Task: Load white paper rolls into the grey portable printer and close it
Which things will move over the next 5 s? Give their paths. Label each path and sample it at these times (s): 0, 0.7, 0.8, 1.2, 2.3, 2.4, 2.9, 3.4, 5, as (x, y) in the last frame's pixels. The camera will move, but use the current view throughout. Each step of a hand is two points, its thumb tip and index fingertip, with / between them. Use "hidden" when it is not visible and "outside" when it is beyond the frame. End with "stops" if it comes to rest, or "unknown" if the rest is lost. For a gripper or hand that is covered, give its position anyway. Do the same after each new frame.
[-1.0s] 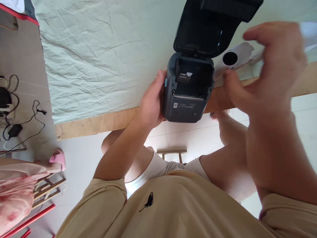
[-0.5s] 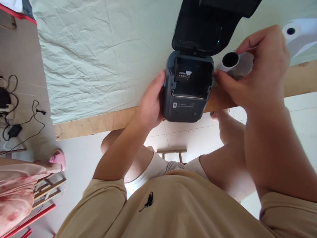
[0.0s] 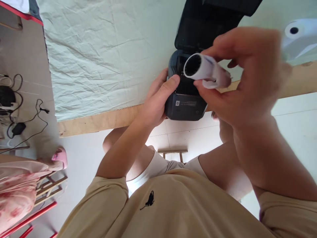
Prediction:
grey portable printer: (187, 89) (187, 82) (188, 82) (191, 82) (193, 81) (191, 82) stops
thin white paper roll with wide core: (216, 71) (189, 87) (191, 86) (193, 87) hidden hidden (192, 76) (193, 79) (229, 65)
left hand: (181, 64)/(188, 75) (189, 74)/(186, 79) (191, 81)/(186, 76) (190, 98)/(185, 70) (170, 62)/(189, 66) (165, 62)/(186, 75) (163, 62)/(181, 72) (170, 54)/(189, 77) (167, 60)/(187, 70)

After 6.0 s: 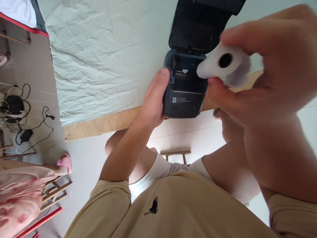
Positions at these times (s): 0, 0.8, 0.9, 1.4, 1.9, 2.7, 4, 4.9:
grey portable printer: (186, 82) (185, 84) (184, 84) (185, 86) (183, 83) (190, 77) (188, 82) (188, 83)
thick white paper roll with narrow core: (255, 46) (196, 67) (196, 67) (193, 74) (185, 86) (189, 89) hidden (189, 84)
left hand: (171, 56)/(186, 72) (170, 60)/(180, 76) (170, 60)/(180, 76) (172, 62)/(177, 81) (179, 68)/(179, 77) (191, 92)/(181, 73) (184, 72)/(183, 74) (162, 65)/(175, 82)

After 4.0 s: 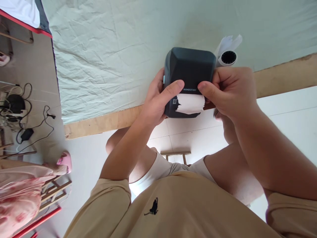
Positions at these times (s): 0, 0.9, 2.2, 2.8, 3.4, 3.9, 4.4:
thin white paper roll with wide core: (227, 59) (227, 59) (227, 59) (227, 59) (223, 68) (221, 69) (198, 69)
thick white paper roll with narrow core: hidden (190, 81) (296, 33) (269, 39) stops
left hand: (185, 70)/(184, 73) (163, 64)/(176, 81) (161, 69)/(177, 77) (162, 68)/(180, 75) (161, 68)/(180, 75) (164, 66)/(181, 75) (179, 67)/(185, 75)
right hand: (189, 90)/(218, 96) (241, 45)/(238, 56) (259, 44)/(276, 26) (214, 78)/(226, 52) (214, 83)/(215, 60) (213, 85)/(210, 57) (201, 79)/(201, 67)

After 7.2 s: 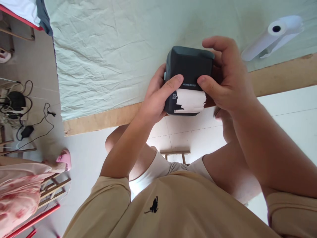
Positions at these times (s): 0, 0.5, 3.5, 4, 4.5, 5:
grey portable printer: (190, 79) (191, 80) (191, 91) (192, 80) (192, 72) (189, 72)
left hand: (185, 69)/(182, 68) (184, 70)/(182, 70) (179, 72)/(193, 73) (182, 70)/(185, 69) unknown

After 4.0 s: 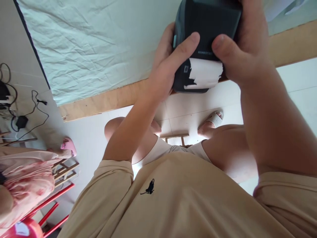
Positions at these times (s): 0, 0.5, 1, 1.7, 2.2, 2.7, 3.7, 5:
grey portable printer: (204, 43) (206, 31) (202, 32) (201, 27) (201, 33) (203, 31) (197, 34) (197, 40)
thin white paper roll with wide core: hidden hidden hidden hidden (203, 34) hidden outside outside
right hand: (215, 42)/outside (208, 46)/outside (205, 49)/outside (204, 64)/outside (215, 29)/(210, 31) outside unknown

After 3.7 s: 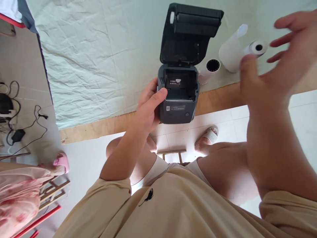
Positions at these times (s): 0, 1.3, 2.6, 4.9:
thick white paper roll with narrow core: (250, 52) (262, 35) hidden (276, 41)
left hand: (165, 83)/(171, 79) (166, 84)/(171, 82) (177, 109)/(166, 72) (158, 80)/(175, 89)

